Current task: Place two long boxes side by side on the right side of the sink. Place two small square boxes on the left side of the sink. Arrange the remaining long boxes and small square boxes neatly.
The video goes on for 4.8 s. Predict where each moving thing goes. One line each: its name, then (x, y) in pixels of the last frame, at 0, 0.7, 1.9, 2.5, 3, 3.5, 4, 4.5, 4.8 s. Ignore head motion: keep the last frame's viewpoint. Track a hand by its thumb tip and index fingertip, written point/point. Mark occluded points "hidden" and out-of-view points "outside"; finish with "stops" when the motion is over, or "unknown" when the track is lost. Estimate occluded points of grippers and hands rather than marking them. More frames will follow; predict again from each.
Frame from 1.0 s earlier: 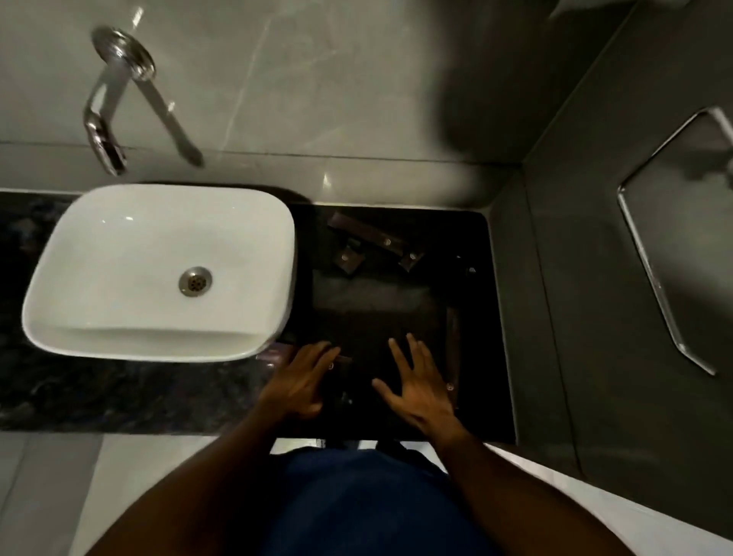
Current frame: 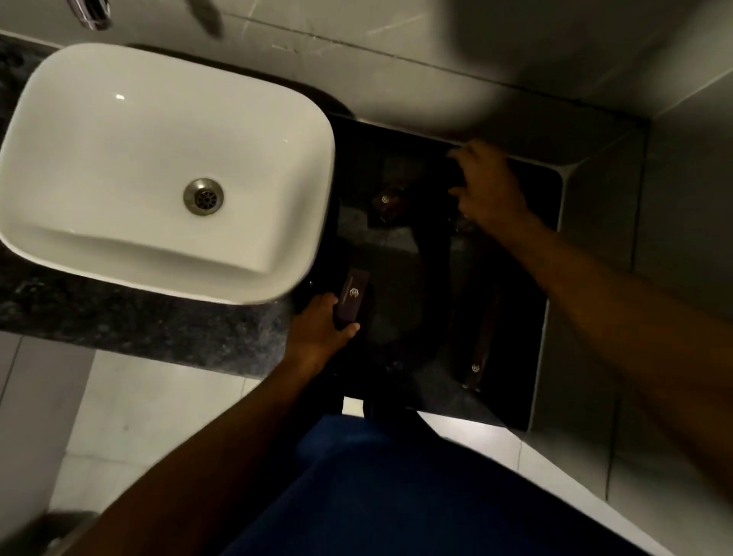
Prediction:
long brown box: (441, 174) (390, 319) (394, 326) stops
slim long brown box: (472, 224) (472, 224) (472, 224) (472, 224) (472, 224) (472, 224) (486, 187) (453, 339) (462, 349)
slim long brown box: (484, 338) (484, 338) (484, 338) (484, 338) (484, 338) (484, 338) (500, 330) (513, 360) (524, 362)
small square brown box: (389, 205) (389, 205) (390, 199) (356, 210) (356, 217) (361, 221) (367, 226) (372, 231) (372, 231)
small square brown box: (530, 247) (530, 247) (531, 222) (400, 241) stops
left hand: (359, 328)/(338, 308) (369, 317)/(348, 296) (401, 232)/(373, 194) (370, 245)/(371, 218) (366, 243)/(371, 215) (401, 232)/(389, 180) (455, 216)/(445, 199) (450, 313)/(462, 313) (466, 358)/(470, 299)
right hand: (456, 202)/(447, 166) (370, 329)/(405, 297) (516, 239)/(535, 210) (398, 263)/(403, 208) (396, 255)/(405, 193) (529, 232)/(530, 213) (473, 338)/(493, 321) (492, 380)/(504, 351) (492, 367)/(510, 350)

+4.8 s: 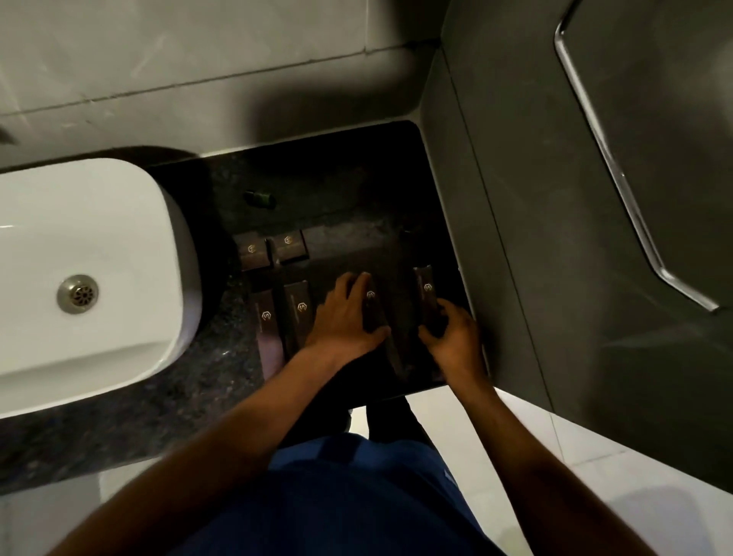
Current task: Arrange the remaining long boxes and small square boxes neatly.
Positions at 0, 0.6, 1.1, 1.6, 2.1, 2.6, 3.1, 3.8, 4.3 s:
long brown box: (269, 338) (269, 338) (269, 338) (269, 338) (269, 338) (269, 338) (269, 338) (281, 334) (285, 341)
long brown box: (304, 324) (304, 324) (304, 324) (304, 324) (304, 324) (304, 324) (304, 324) (320, 323) (326, 332)
slim long brown box: (381, 324) (393, 324) (395, 322) (392, 324) (392, 324) (391, 322) (395, 316) (386, 318) (386, 318)
slim long brown box: (433, 312) (429, 309) (427, 310) (425, 314) (425, 314) (423, 310) (423, 301) (390, 301) (390, 301)
small green bottle: (259, 198) (259, 198) (259, 198) (266, 193) (374, 231) (377, 238) (377, 238) (377, 238) hidden
left hand: (386, 332)/(367, 274) (398, 329)/(384, 276) (389, 303)/(376, 263) (275, 181)/(264, 178) (384, 236)/(381, 230) (396, 297)/(370, 281) (396, 287)/(375, 274) (296, 332)/(264, 314) (248, 285)/(243, 238)
right hand: (420, 329)/(434, 304) (416, 323)/(429, 300) (417, 323)/(441, 290) (399, 240)/(406, 217) (393, 236)/(395, 228) (409, 315)/(422, 288) (410, 304)/(424, 285) (307, 339)/(329, 301) (303, 270)/(291, 233)

